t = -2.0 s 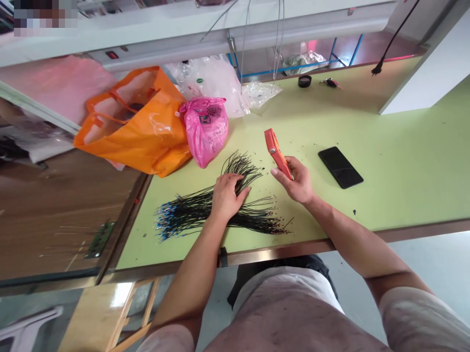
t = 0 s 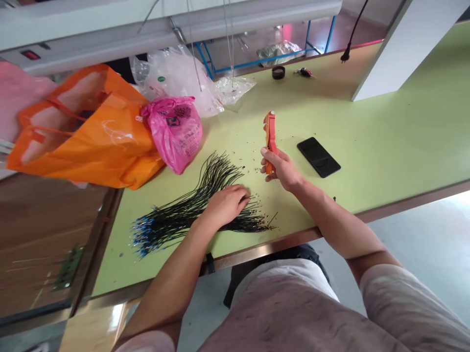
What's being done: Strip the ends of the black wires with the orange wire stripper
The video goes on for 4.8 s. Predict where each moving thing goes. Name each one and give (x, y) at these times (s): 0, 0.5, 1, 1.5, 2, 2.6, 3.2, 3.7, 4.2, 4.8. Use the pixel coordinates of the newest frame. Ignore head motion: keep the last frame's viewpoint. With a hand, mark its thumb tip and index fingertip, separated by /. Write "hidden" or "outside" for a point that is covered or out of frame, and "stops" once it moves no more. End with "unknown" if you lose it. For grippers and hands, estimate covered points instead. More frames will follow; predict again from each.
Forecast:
orange wire stripper: (270, 141) (257, 145) (244, 164) (243, 167) (248, 161) (244, 166) (240, 169) (230, 189) stops
small bunch of black wires: (229, 203) (219, 192) (219, 195) (224, 195) (221, 193) (222, 193) (215, 192) (209, 198) (208, 200) (206, 201)
left hand: (248, 199)/(249, 200) (236, 183)/(235, 184) (239, 188)/(237, 191) (244, 190)/(241, 192) (238, 186)/(237, 188) (240, 187)/(237, 188) (231, 183)/(231, 184) (227, 187)/(225, 186) (227, 185)/(223, 187) (215, 177)/(219, 185)
right hand: (258, 147)/(262, 154) (249, 172)/(253, 159) (241, 188)/(244, 180) (240, 186)/(244, 181) (242, 183)/(245, 176) (240, 188)/(244, 182) (250, 181)/(249, 167) (245, 186)/(243, 172) (245, 190)/(241, 173) (246, 192)/(239, 174)

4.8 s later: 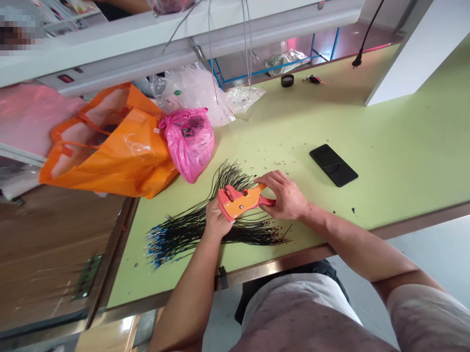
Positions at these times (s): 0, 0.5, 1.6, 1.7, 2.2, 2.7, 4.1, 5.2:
orange wire stripper: (241, 202) (242, 203) (242, 207) (242, 207) (241, 203) (241, 209) (242, 210) (242, 214)
left hand: (229, 188)/(232, 195) (231, 189)/(237, 196) (233, 190)/(233, 194) (233, 190)/(233, 195) (238, 202)/(231, 198) (230, 193)/(232, 198) (229, 197)/(231, 200) (229, 200)/(232, 203)
right hand: (259, 203)/(252, 184) (260, 202)/(251, 184) (262, 202)/(255, 190) (262, 202)/(255, 190) (260, 198)/(263, 197) (256, 201)/(252, 185) (259, 204)/(251, 188) (258, 204)/(257, 193)

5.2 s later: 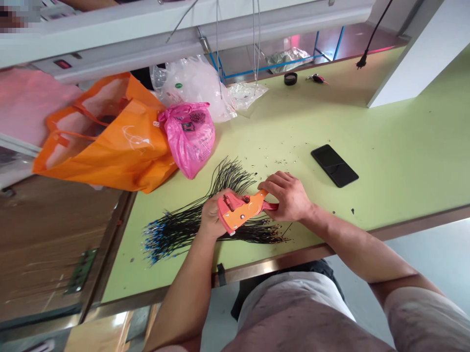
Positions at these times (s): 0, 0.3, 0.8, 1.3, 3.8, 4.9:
right hand: (259, 202)/(258, 191) (258, 201)/(261, 194) (259, 199)/(254, 180) (256, 203)/(253, 182) (255, 202)/(257, 191) (259, 201)/(261, 196)

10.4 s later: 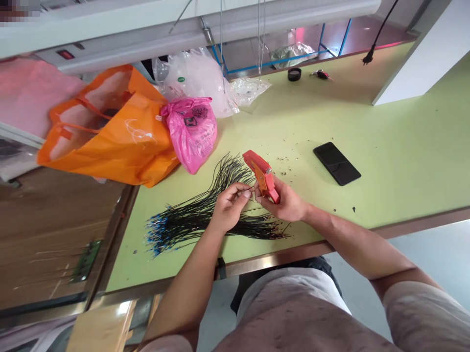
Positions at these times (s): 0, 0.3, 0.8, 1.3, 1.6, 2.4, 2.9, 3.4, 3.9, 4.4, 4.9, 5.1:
orange wire stripper: (262, 176) (259, 180) (252, 187) (250, 190) (255, 184) (265, 170) (263, 169) (256, 172) (264, 163) stops
small bunch of black wires: hidden hidden hidden hidden hidden (244, 200) (236, 200) (229, 199) (231, 203) (230, 201) (229, 204) (229, 200)
left hand: (252, 191)/(250, 192) (253, 187)/(248, 189) (253, 189)/(248, 192) (254, 193)/(251, 192) (245, 189)/(241, 184) (256, 195)/(261, 189) (250, 190)/(252, 189) (243, 188)/(246, 184) (249, 192)/(251, 194) (242, 189)/(246, 189) (245, 191)/(249, 190) (241, 189)/(245, 185)
right hand: (255, 202)/(259, 195) (258, 202)/(258, 195) (262, 204)/(254, 194) (268, 203)/(254, 193) (265, 200)/(258, 192) (263, 192)/(264, 184) (258, 198)/(260, 177) (260, 196)/(258, 181) (261, 192)/(261, 177) (259, 192)/(260, 177) (260, 192)/(261, 179) (257, 193)/(259, 175)

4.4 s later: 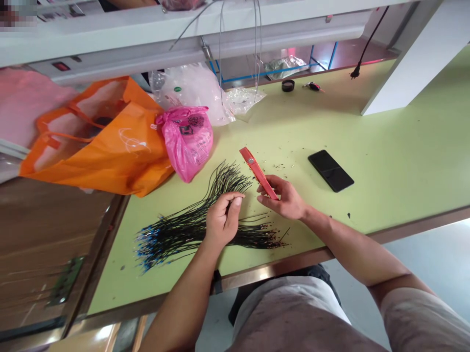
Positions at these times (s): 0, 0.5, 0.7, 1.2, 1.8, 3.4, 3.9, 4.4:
orange wire stripper: (258, 173) (258, 174) (257, 174) (240, 196) (237, 200) (237, 209) (236, 205) (237, 209)
small bunch of black wires: (226, 210) (225, 213) (225, 209) (218, 208) (216, 211) hidden (216, 214) (214, 215)
left hand: (239, 198)/(243, 197) (242, 200)/(245, 198) (237, 198)/(241, 193) (237, 197)/(230, 198) (240, 198)/(233, 204) unknown
right hand: (256, 201)/(257, 185) (257, 201)/(257, 187) (254, 202)/(256, 183) (255, 205)/(252, 187) (257, 204)/(252, 186) (254, 205)/(253, 191) (252, 205)/(258, 199) (251, 206)/(251, 190)

